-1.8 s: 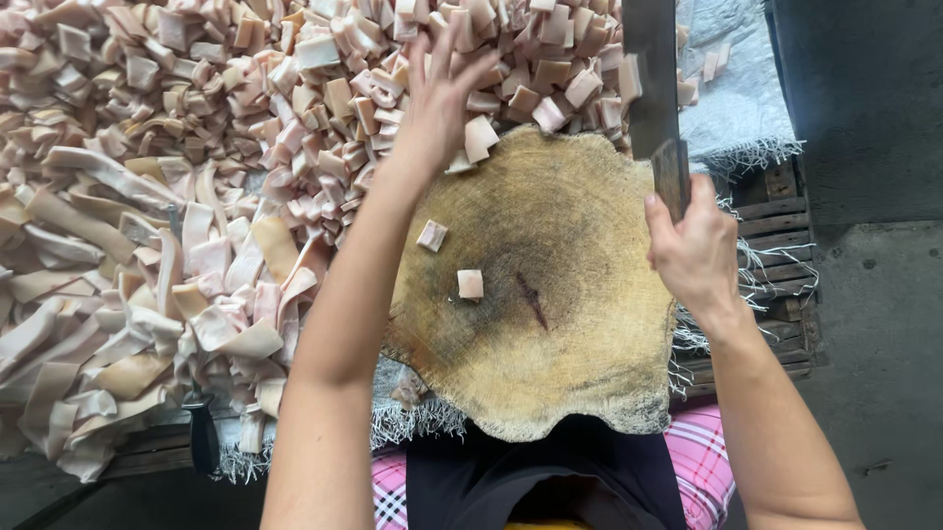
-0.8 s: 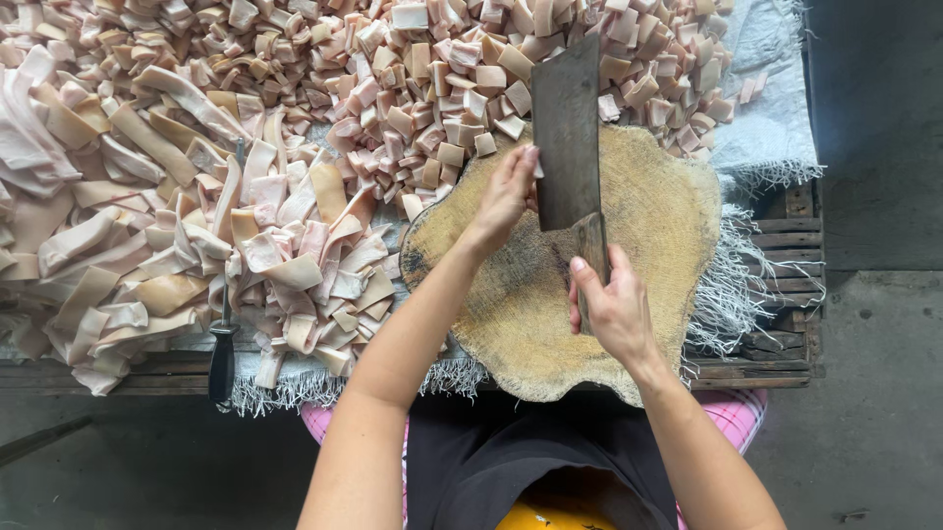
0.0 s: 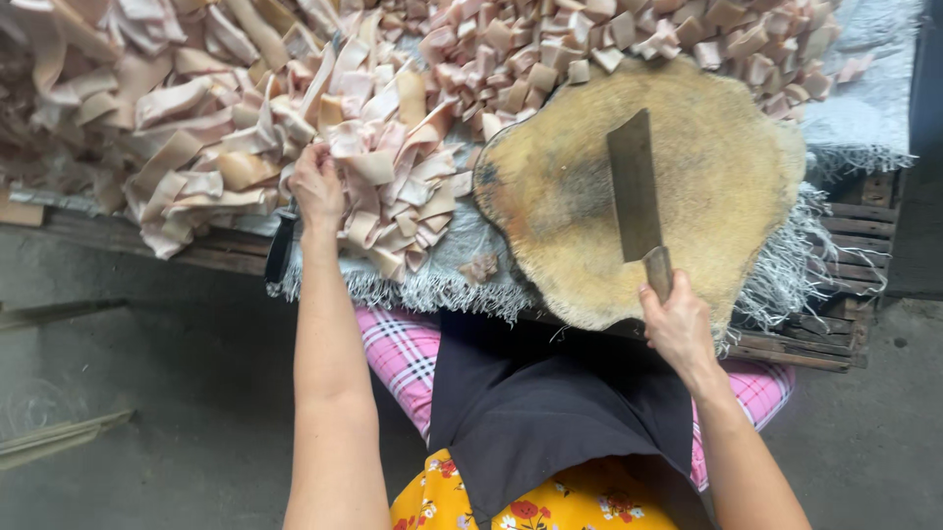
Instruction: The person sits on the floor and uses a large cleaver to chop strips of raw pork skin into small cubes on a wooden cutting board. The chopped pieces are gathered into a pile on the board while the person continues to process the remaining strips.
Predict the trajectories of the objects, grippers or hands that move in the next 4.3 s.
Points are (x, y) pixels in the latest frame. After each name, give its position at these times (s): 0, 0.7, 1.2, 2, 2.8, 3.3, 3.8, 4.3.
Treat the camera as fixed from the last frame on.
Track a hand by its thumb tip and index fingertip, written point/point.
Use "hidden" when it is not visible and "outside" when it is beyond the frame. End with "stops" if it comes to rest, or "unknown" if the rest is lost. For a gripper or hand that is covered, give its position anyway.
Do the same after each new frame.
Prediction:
large cleaver with wooden handle: (638, 203) (634, 212) (641, 204) (609, 153) (559, 153) (590, 145) (616, 150) (583, 181)
whitish pork skin strip: hidden (344, 191) (559, 209) (531, 213) (541, 202) (527, 208) (534, 209) (525, 211)
left hand: (327, 161)/(325, 150) (351, 211)/(320, 193) (519, 216)/(519, 189) (491, 215)/(486, 211) (500, 209)/(496, 204) (509, 205)/(505, 202) (518, 205)/(513, 194) (508, 218)/(533, 187)
right hand: (641, 286)/(657, 284) (641, 289)/(667, 288) (646, 287)/(671, 281) (619, 263)/(638, 250) (576, 252)/(600, 242) (589, 246)/(606, 241) (608, 245)/(624, 240) (603, 257)/(620, 258)

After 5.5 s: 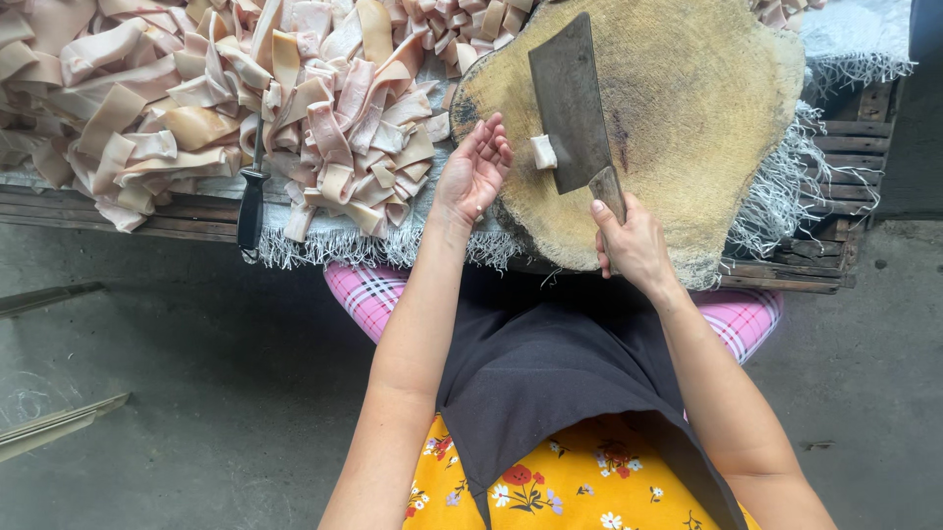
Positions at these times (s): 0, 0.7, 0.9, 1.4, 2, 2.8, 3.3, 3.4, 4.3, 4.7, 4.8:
large cleaver with wooden handle: (575, 121) (532, 131) (547, 148) (617, 128) (617, 133) (625, 129) (630, 125) (635, 125) (504, 119) (496, 50) (504, 68)
wide pink pork skin strip: hidden (362, 93) (362, 93) (352, 134) (359, 98) (396, 57) (399, 95) (433, 113) (520, 157) stops
left hand: (479, 125)/(498, 118) (371, 157)/(360, 141) (345, 158)/(315, 150) (329, 116)/(336, 118) (332, 137)/(330, 107) (349, 56)/(353, 59) (380, 77)/(381, 68) (422, 67)/(429, 63) (529, 202)/(477, 161) (532, 203)/(480, 167) (531, 203)/(485, 169)
right hand: (594, 202)/(599, 212) (570, 226)/(586, 220) (583, 224)/(602, 217) (626, 212)/(649, 210) (624, 217)/(647, 219) (626, 215)/(647, 216) (630, 213)/(648, 218) (632, 212)/(649, 216) (541, 179)/(563, 168) (531, 130)/(556, 120) (541, 136)/(565, 127)

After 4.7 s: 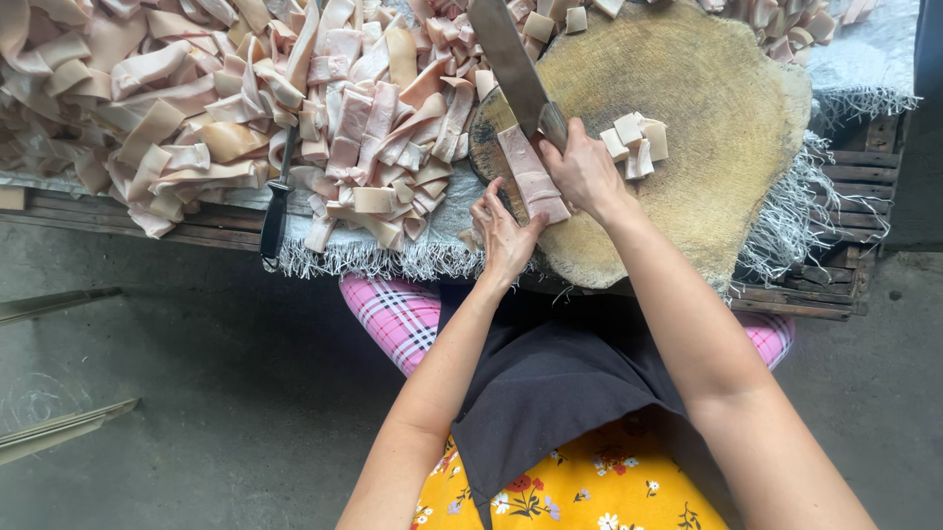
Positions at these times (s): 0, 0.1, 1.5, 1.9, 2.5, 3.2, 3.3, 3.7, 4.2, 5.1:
large cleaver with wooden handle: (516, 74) (523, 90) (623, 134) (611, 105) (569, 115) (562, 149) (580, 134) (545, 153) (606, 113) (683, 110)
left hand: (545, 218)/(496, 182) (545, 218)/(501, 184) (525, 186)/(514, 173) (495, 191)/(488, 184) (500, 183)/(492, 181) (515, 177)/(504, 169) (515, 177)/(507, 169) (519, 174)/(512, 168) (520, 188)/(536, 162) (575, 185)/(557, 149)
right hand: (547, 148)/(570, 140) (556, 154)/(579, 146) (627, 217)/(644, 220) (611, 219)/(626, 211) (583, 217)/(606, 208) (590, 230)/(608, 224) (606, 219)/(624, 215) (584, 233)/(604, 226) (625, 214)/(645, 204) (672, 208)/(676, 215)

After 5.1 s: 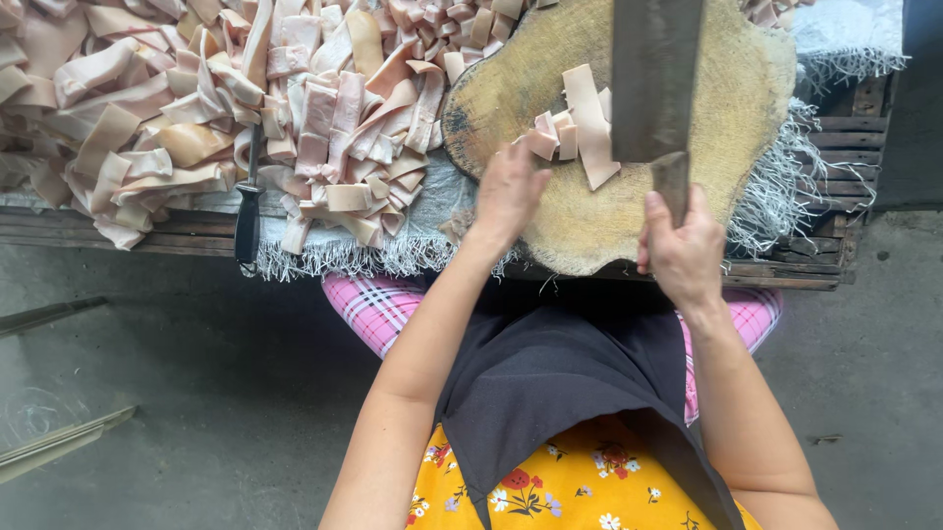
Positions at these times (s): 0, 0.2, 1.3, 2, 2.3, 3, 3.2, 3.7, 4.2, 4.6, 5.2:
large cleaver with wooden handle: (656, 91) (719, 109) (577, 154) (543, 124) (612, 83) (536, 107) (539, 128) (530, 139) (509, 148) (563, 116) (622, 145)
flat pink pork skin strip: (591, 125) (588, 118) (514, 87) (504, 167) (508, 163) (521, 162) (514, 170) (510, 171) (509, 176) (508, 177) hidden
left hand: (551, 173)/(530, 136) (621, 195)/(614, 149) (485, 100)/(471, 73) (469, 173)/(461, 159) (478, 172)/(467, 160) (493, 170)/(482, 164) (491, 170)/(484, 165) (496, 167)/(491, 162) (490, 163)/(488, 153) (432, 165)/(423, 152) (413, 124)/(404, 118)
right hand: (649, 195)/(653, 202) (696, 214)/(696, 230) (602, 233)/(619, 228) (576, 208)/(599, 204) (615, 189)/(632, 186) (565, 209)/(588, 204) (575, 213)/(593, 207) (567, 222)/(587, 216) (548, 230)/(572, 218) (593, 226)/(603, 226) (633, 230)/(657, 230)

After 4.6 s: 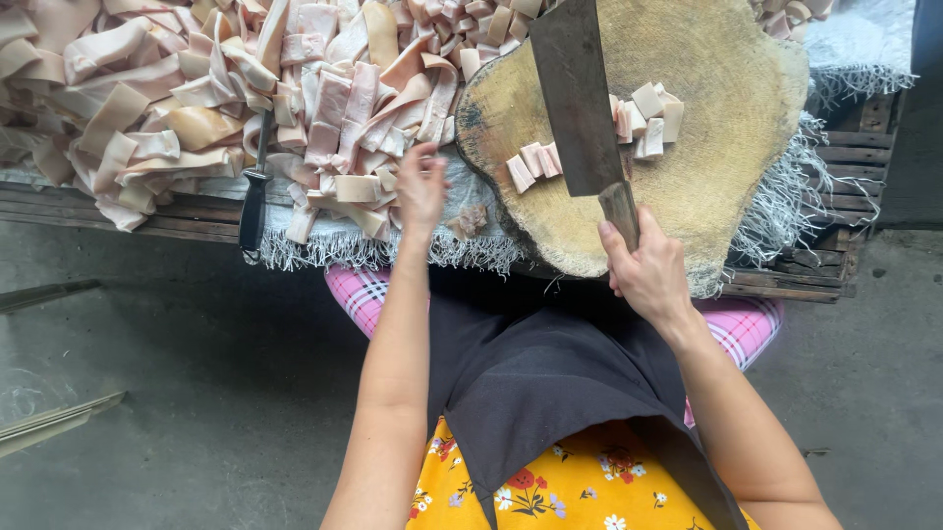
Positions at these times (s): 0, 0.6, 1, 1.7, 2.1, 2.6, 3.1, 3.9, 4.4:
large cleaver with wooden handle: (579, 115) (634, 147) (639, 140) (630, 89) (639, 86) (612, 94) (581, 116) (626, 94) (607, 99)
long narrow pale pork skin strip: (439, 99) (431, 98) (449, 110) (541, 160) (529, 163) (521, 169) (516, 175) (542, 171) (537, 173)
left hand: (442, 160)/(433, 146) (425, 118)/(415, 111) (450, 107)/(440, 77) (487, 179)/(485, 172) (487, 177)/(486, 169) (490, 180)/(488, 171) (497, 178)/(492, 168) (525, 173)/(519, 168) (513, 165)/(516, 153)
right hand: (605, 226)/(613, 228) (642, 233)/(665, 234) (643, 225)/(661, 223) (630, 193)/(649, 180) (646, 188)/(661, 190) (625, 191)/(641, 181) (604, 206)/(619, 201) (620, 201)/(634, 197) (617, 210)/(637, 202)

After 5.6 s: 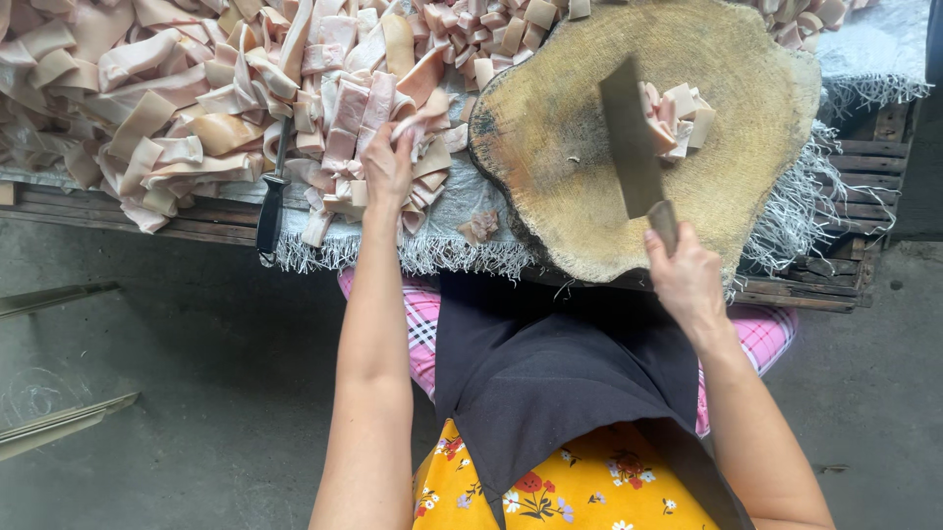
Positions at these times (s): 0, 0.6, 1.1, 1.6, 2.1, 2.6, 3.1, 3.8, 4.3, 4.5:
large cleaver with wooden handle: (635, 155) (630, 145) (591, 143) (688, 105) (652, 110) (565, 122) (654, 95) (561, 109) (606, 94) (562, 136)
curled pink pork skin strip: (418, 121) (551, 185) (542, 189) (523, 172) (542, 156) (538, 164) (546, 165) (552, 156) (543, 162) (542, 165)
left hand: (412, 131)/(408, 127) (515, 184)/(506, 181) (503, 198)/(496, 191) (490, 176)/(485, 173) (492, 174)/(498, 169) (496, 183)/(489, 177) (512, 175)/(507, 168) (516, 168)/(512, 162) (525, 165)/(522, 159) (525, 165)/(522, 158)
right hand: (647, 228)/(665, 235) (645, 222)/(658, 225) (612, 221)/(632, 223) (680, 202)/(702, 198) (656, 212)/(672, 207) (591, 205)/(614, 202) (641, 185)/(664, 175) (585, 202)/(609, 195) (611, 197)/(628, 191) (595, 219)/(612, 221)

